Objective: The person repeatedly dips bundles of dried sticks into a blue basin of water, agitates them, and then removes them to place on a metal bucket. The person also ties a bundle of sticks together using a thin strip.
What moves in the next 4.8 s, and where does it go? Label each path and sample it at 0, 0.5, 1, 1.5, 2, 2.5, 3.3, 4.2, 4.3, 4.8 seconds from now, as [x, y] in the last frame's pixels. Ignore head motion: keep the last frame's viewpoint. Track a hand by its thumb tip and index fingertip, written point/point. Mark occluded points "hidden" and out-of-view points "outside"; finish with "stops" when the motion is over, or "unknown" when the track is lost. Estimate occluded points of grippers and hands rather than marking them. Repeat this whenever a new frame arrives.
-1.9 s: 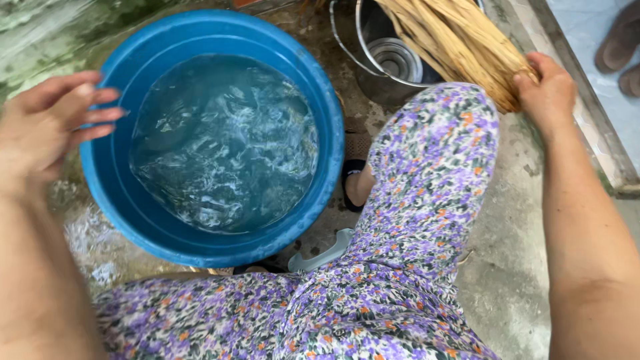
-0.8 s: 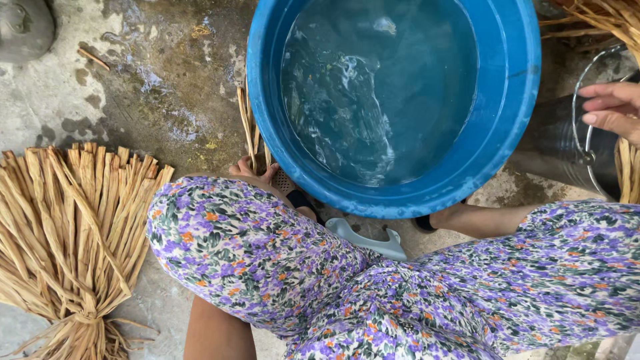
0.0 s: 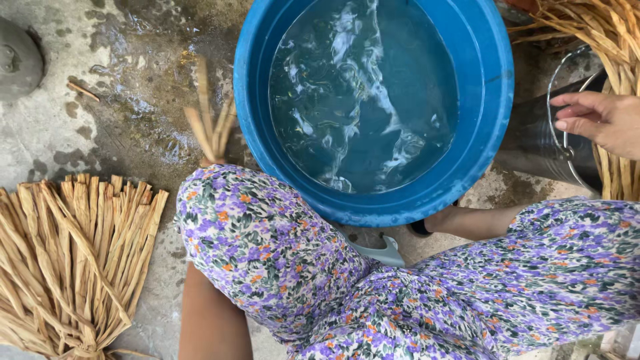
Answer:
small bunch of dried stalks: [211, 122] [190, 22] [350, 101] [319, 95] [323, 110] [340, 99] [342, 72] [366, 72] [364, 78] [335, 75]
left hand: [215, 157]/[215, 167] [188, 80]/[171, 47] [351, 82]/[379, 42] [349, 134]/[331, 130] [353, 159]/[349, 160] [359, 160]/[354, 161] [359, 138]/[361, 144] [320, 128]/[323, 130] [337, 143]/[333, 153] [270, 126]/[280, 128]
right hand: [561, 124]/[557, 103] [550, 124]/[543, 98] [501, 138]/[491, 113] [369, 107]/[374, 102] [353, 159]/[351, 160] [358, 161]/[362, 165] [360, 124]/[358, 128] [377, 93]/[351, 98] [335, 107]/[325, 104] [443, 99]/[417, 104]

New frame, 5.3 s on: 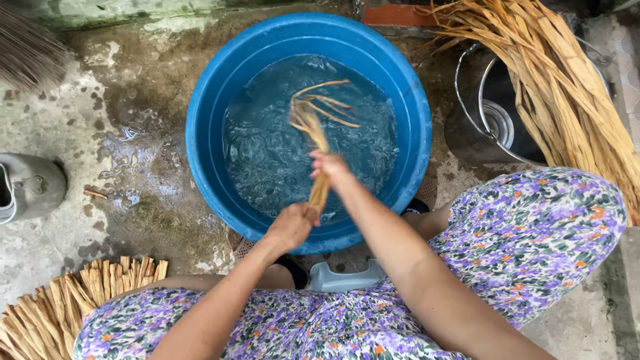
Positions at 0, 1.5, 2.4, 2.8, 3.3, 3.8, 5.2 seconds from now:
small bunch of dried stalks: [318, 140] [318, 118] [359, 134] [299, 120] [357, 146] [303, 132] [279, 118]
left hand: [311, 206]/[309, 221] [304, 194]/[299, 190] [346, 194]/[345, 204] [291, 157]/[295, 169] [308, 183]/[309, 193] [317, 178]/[319, 190] [268, 157]/[278, 170]
right hand: [310, 149]/[307, 150] [315, 178]/[318, 173] [351, 129]/[340, 123] [299, 126]/[284, 133] [381, 108]/[369, 112] [292, 134]/[287, 136] [276, 146]/[265, 155]

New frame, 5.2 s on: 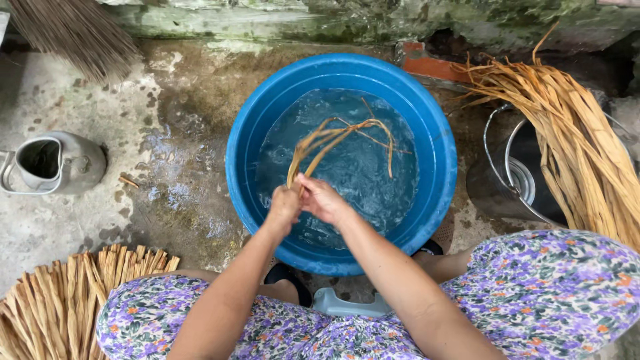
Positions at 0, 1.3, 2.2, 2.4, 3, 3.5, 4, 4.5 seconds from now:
small bunch of dried stalks: [315, 145] [252, 145] [314, 147] [320, 160] [386, 191] [358, 180] [275, 113] [302, 151]
left hand: [298, 179]/[304, 192] [266, 144]/[272, 142] [316, 176]/[319, 198] [331, 202]/[332, 213] [347, 231]/[344, 244] [342, 230]/[339, 248] [247, 163]/[254, 174] [312, 215]/[307, 209]
right hand: [308, 170]/[294, 176] [293, 184]/[294, 203] [325, 167]/[314, 167] [317, 173]/[306, 175] [403, 154]/[384, 154] [351, 167]/[346, 165] [403, 168]/[392, 174] [350, 192]/[356, 183]

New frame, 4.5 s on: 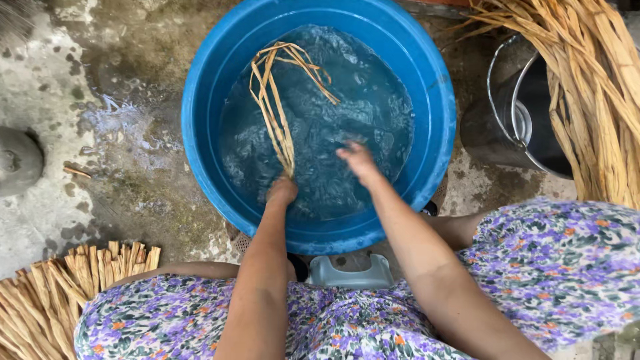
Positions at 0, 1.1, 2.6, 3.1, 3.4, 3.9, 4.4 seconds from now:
small bunch of dried stalks: [272, 105] [349, 112] [311, 108] [380, 138] [307, 97] [320, 100] [346, 113]
left hand: [294, 176]/[287, 169] [331, 153]/[342, 156] [325, 185]/[322, 184] [357, 179]/[356, 187] [263, 140]/[274, 144] [300, 186]/[296, 181] [364, 172]/[360, 175]
right hand: [332, 148]/[337, 136] [381, 90]/[368, 96] [336, 151]/[349, 149] [386, 107]/[378, 110] [405, 105]/[384, 111] [309, 166]/[318, 160] [346, 121]/[341, 125]

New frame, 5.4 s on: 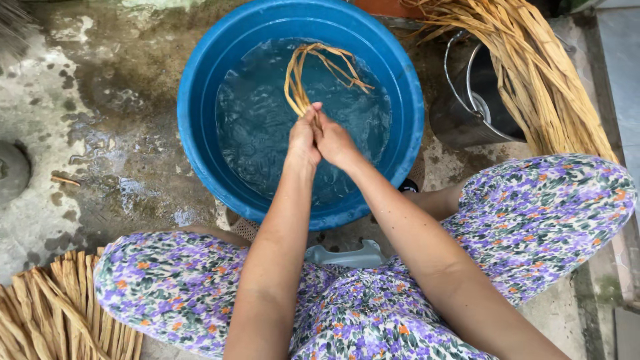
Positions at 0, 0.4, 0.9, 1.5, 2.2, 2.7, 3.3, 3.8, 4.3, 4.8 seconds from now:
small bunch of dried stalks: [297, 88] [321, 95] [402, 111] [526, 51] hidden hidden hidden hidden hidden hidden
large bundle of dried stalks: [535, 70] [535, 70] [535, 70] [535, 70] [535, 70] [535, 70] [535, 70] [535, 70] [535, 70] [497, 104]
thin dried stalk strip: hidden hidden hidden hidden hidden [550, 149] [552, 182] [636, 291] hidden hidden
left hand: [310, 108]/[320, 106] [344, 97]/[350, 98] [302, 81]/[312, 84] [354, 48]/[363, 35] [504, 136]/[551, 98] [511, 136]/[573, 134] [516, 136]/[573, 127] [513, 138]/[571, 127] [507, 125]/[503, 115] [478, 137]/[467, 126]
right hand: [314, 126]/[316, 112] [357, 130]/[357, 130] [508, 128]/[498, 107] [626, 147]/[620, 143] [581, 183]/[600, 182] [573, 190]/[585, 184] outside outside unknown

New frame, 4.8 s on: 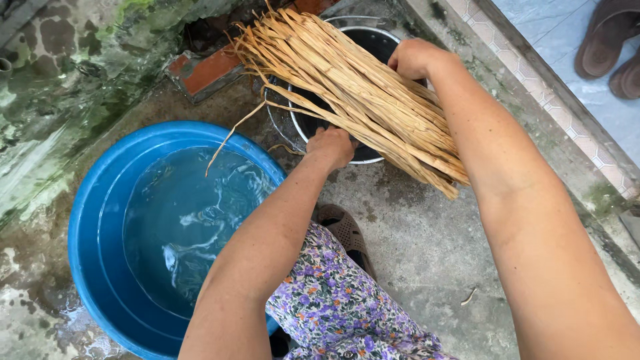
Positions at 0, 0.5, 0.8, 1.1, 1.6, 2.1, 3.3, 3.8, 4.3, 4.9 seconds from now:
large bundle of dried stalks: [355, 95] [356, 97] [353, 98] [354, 101] [354, 98] [351, 98] [358, 132] [356, 130] [354, 124] [349, 116]
thin dried stalk strip: hidden hidden [501, 88] [473, 83] [468, 85] hidden [395, 110] [379, 120] [363, 129] [384, 90]
left hand: [352, 145]/[341, 134] [354, 143]/[358, 132] [368, 135]/[366, 133] [365, 136]/[367, 139] [357, 138]/[358, 146] [353, 130]/[338, 131] [334, 138]/[331, 143] [387, 118]/[380, 111] [374, 136]/[372, 87] [388, 118]/[379, 113]
right hand: [408, 73]/[391, 69] [391, 90]/[379, 87] [380, 106]/[384, 105] [376, 111]/[373, 109] [374, 111]/[376, 111] [384, 102]/[382, 89] [406, 99]/[407, 96] [381, 123]/[373, 118] [363, 116]/[359, 109] [368, 138]/[389, 99]

